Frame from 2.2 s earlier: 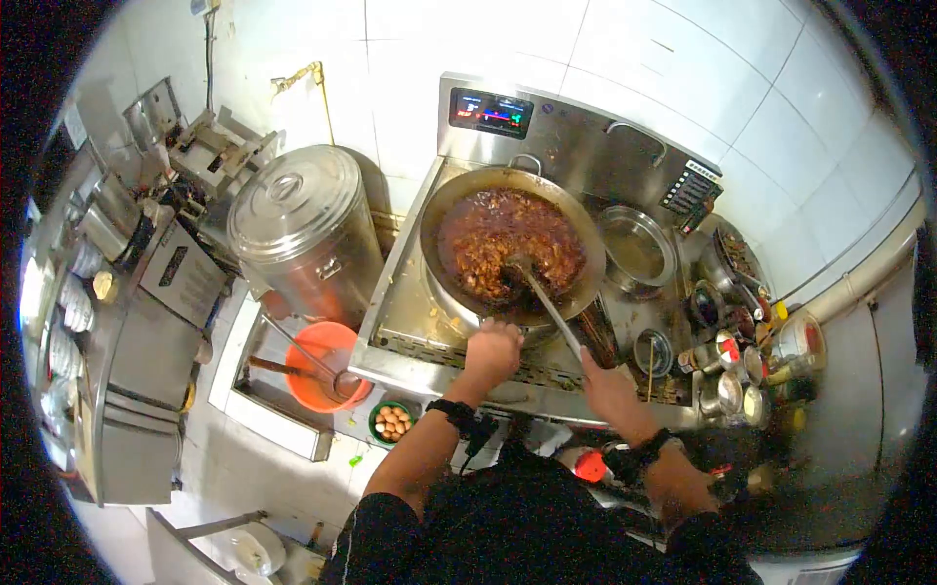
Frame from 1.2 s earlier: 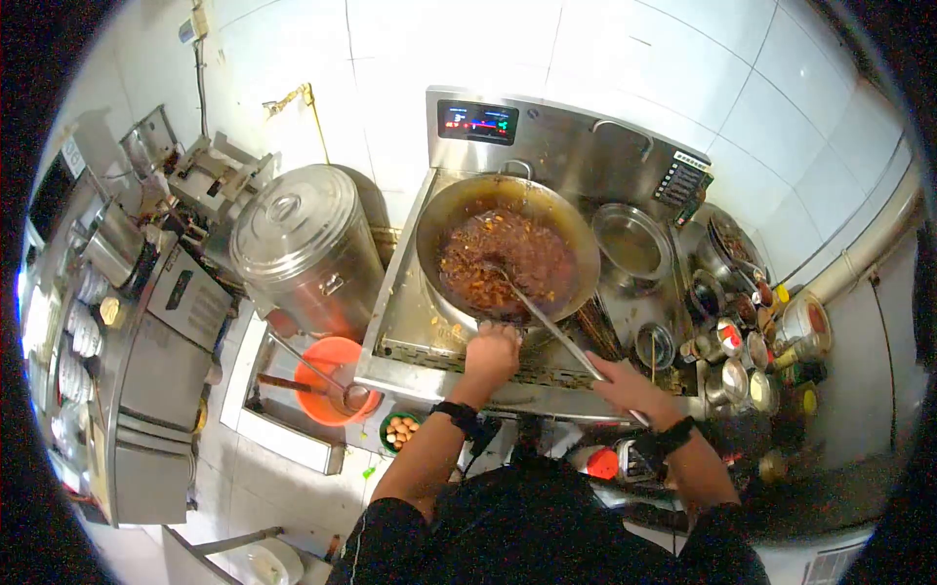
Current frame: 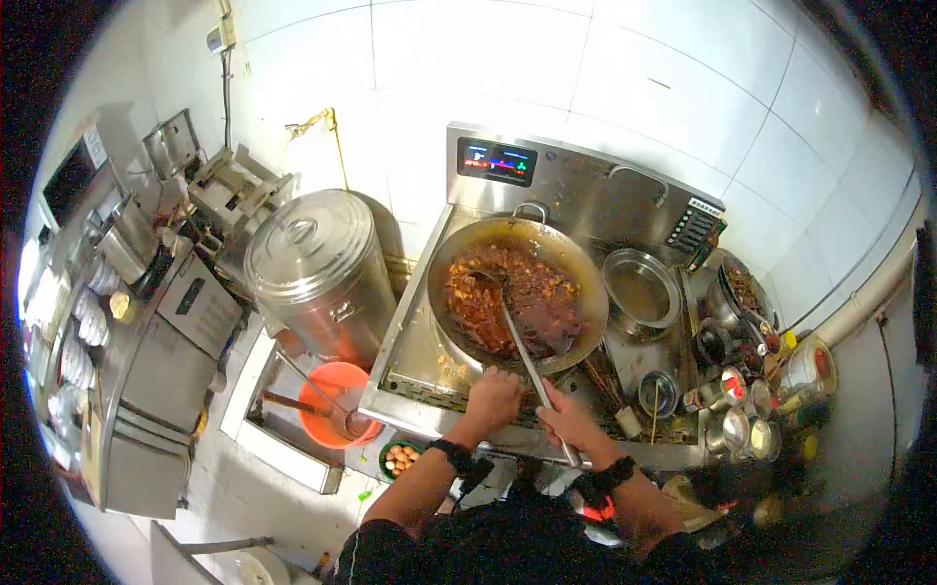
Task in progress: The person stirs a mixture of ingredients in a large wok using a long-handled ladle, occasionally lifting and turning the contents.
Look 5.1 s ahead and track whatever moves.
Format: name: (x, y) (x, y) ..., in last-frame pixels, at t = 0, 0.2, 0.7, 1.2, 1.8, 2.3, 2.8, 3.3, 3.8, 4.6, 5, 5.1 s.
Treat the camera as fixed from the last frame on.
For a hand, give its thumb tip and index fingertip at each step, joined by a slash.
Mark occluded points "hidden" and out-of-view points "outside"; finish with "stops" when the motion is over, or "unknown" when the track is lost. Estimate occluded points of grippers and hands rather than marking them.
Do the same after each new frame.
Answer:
long-handled metal ladle: (523, 351) (536, 371) (587, 365) (541, 336) (536, 332) (517, 319) (545, 376) (643, 376) (560, 363) (561, 310) (542, 336) (547, 350)
right hand: (539, 412)/(541, 379) (568, 435)/(564, 401) (638, 430)/(627, 395) (558, 398)/(560, 362) (560, 393)/(560, 357) (524, 371)/(533, 336) (607, 454)/(599, 416) (717, 442)/(697, 406) (594, 428)/(591, 391) (572, 373)/(581, 342) (551, 382)/(557, 354) (559, 398)/(564, 368)

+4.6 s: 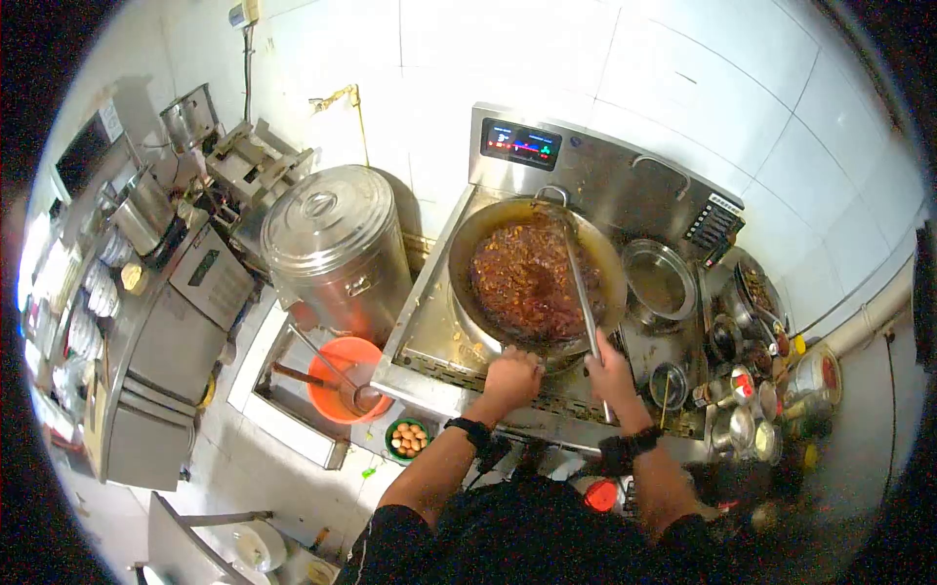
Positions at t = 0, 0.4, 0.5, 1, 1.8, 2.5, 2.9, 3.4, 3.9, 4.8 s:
long-handled metal ladle: (581, 292) (561, 317) (565, 331) (622, 367) (570, 332) (552, 348) (594, 360) (577, 320) (543, 329) (590, 329)
right hand: (589, 357)/(599, 326) (567, 364)/(574, 336) (573, 380)/(580, 351) (665, 453)/(665, 413) (598, 404)/(598, 369) (573, 409)/(574, 372) (635, 423)/(632, 385) (605, 390)/(602, 353) (559, 393)/(560, 359) (624, 399)/(621, 365)

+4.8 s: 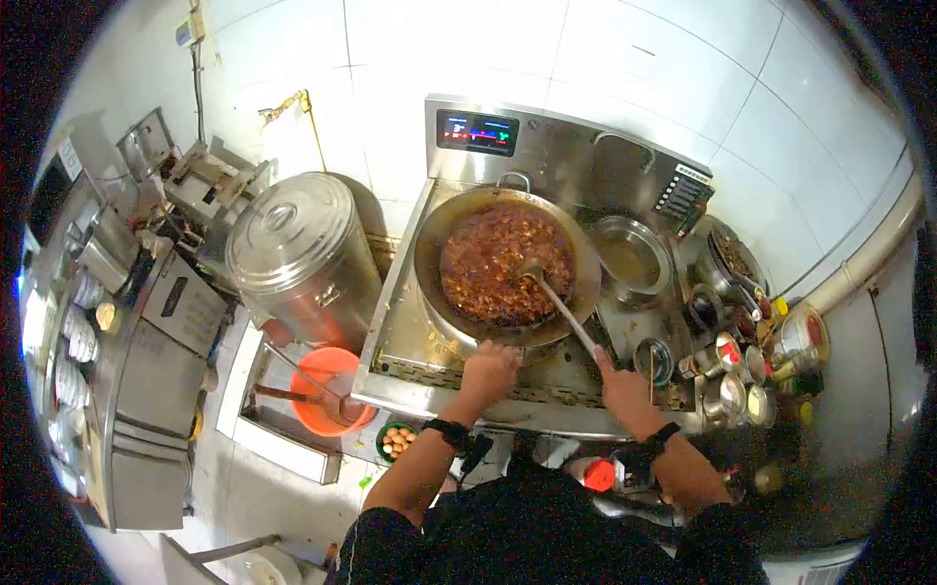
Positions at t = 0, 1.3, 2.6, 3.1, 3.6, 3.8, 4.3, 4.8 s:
long-handled metal ladle: (567, 314) (628, 349) (557, 276) (530, 308) (593, 357) (624, 362) (555, 336) (560, 340)
left hand: (517, 360)/(506, 361) (521, 555)/(533, 539) (521, 362)/(511, 361) (521, 364)/(512, 362) (513, 369)/(510, 364) (516, 363)/(510, 361) (521, 362)/(512, 360) (419, 441)/(409, 435)
right hand: (610, 382)/(603, 348) (708, 413)/(684, 372) (569, 339)/(576, 308) (551, 369)/(552, 335) (636, 442)/(636, 402) (681, 439)/(672, 397) (596, 406)/(594, 371) (602, 415)/(610, 381)

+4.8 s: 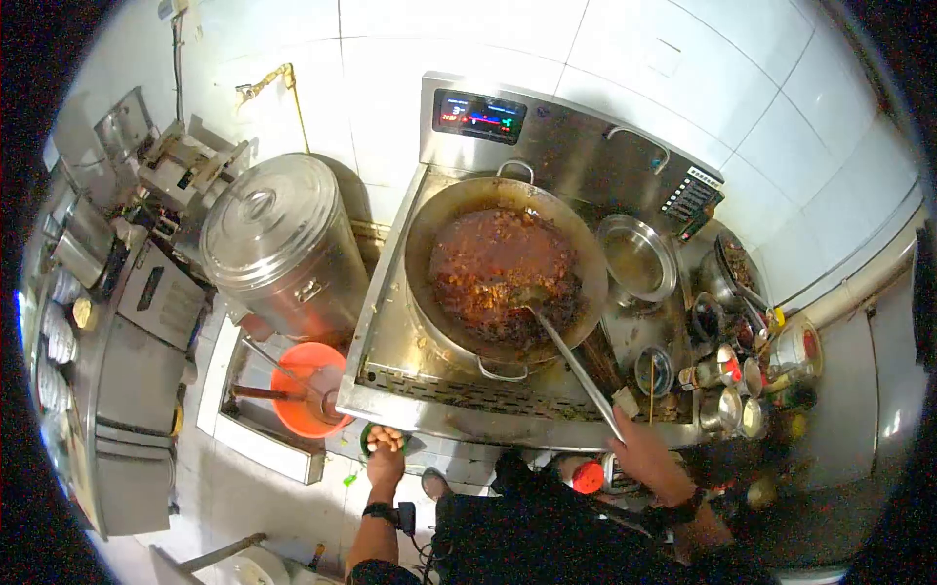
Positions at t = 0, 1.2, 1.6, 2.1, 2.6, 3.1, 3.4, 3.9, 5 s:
long-handled metal ladle: (570, 360) (577, 359) (619, 353) (635, 377) (565, 329) (533, 326) (548, 364) (591, 360) (561, 371)
left hand: (410, 454)/(398, 447) (472, 443)/(463, 436) (468, 460)/(461, 459) (526, 399)/(522, 383) (532, 382)/(516, 382) (530, 391)/(518, 386) (528, 388)/(518, 386) (523, 382)/(513, 381) (511, 386)/(513, 381)
right hand: (611, 443)/(621, 406) (622, 444)/(628, 407) (679, 443)/(679, 413) (699, 445)/(693, 411) (597, 408)/(600, 372) (551, 393)/(554, 362) (576, 422)/(571, 389) (637, 427)/(633, 392) (601, 441)/(599, 402)

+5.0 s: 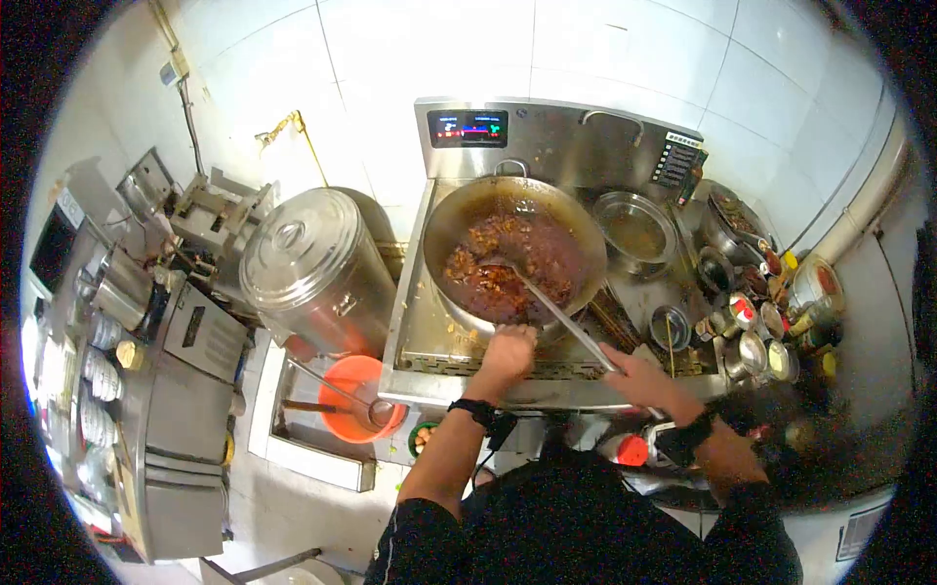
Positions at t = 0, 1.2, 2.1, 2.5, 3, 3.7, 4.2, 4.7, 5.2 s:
long-handled metal ladle: (562, 317) (545, 283) (560, 323) (591, 310) (558, 279) (546, 316) (599, 315) (564, 278) (533, 291)
right hand: (610, 376)/(602, 341) (579, 348)/(576, 315) (599, 371)/(592, 343) (642, 366)/(633, 335) (589, 340)/(585, 307) (581, 365)/(572, 336) (653, 367)/(640, 337) (601, 341)/(593, 307) (556, 340)/(553, 316)

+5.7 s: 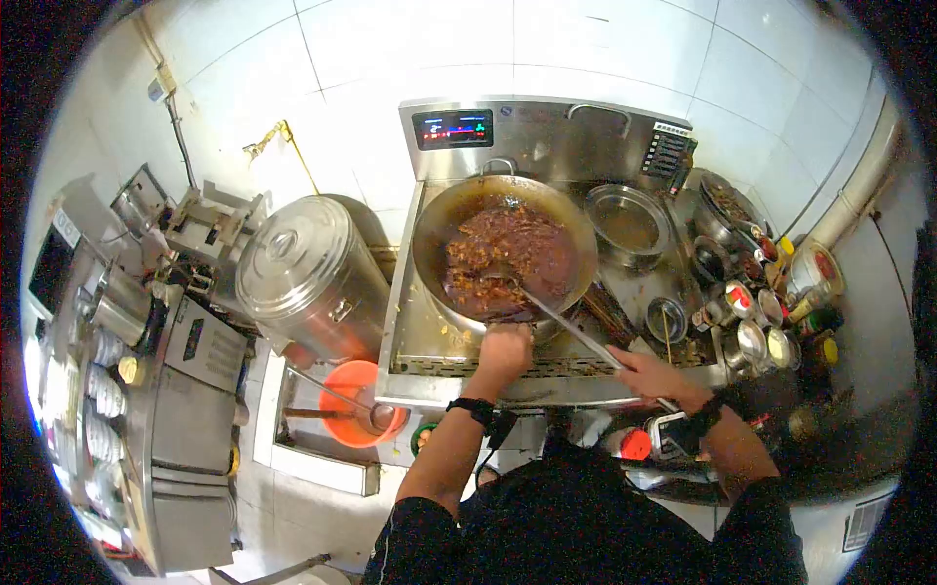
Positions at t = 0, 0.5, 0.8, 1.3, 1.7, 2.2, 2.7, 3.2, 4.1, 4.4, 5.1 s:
long-handled metal ladle: (568, 326) (568, 297) (544, 277) (528, 283) (541, 316) (593, 314) (556, 272) (523, 292) (630, 311) (561, 306) (529, 289)
right hand: (618, 374)/(608, 348) (621, 354)/(608, 322) (590, 344)/(579, 307) (546, 331)/(547, 304) (579, 367)/(570, 336) (652, 362)/(639, 331) (601, 336)/(594, 302) (551, 348)/(547, 320) (708, 363)/(683, 326) (617, 362)/(606, 330) (555, 346)/(557, 314)

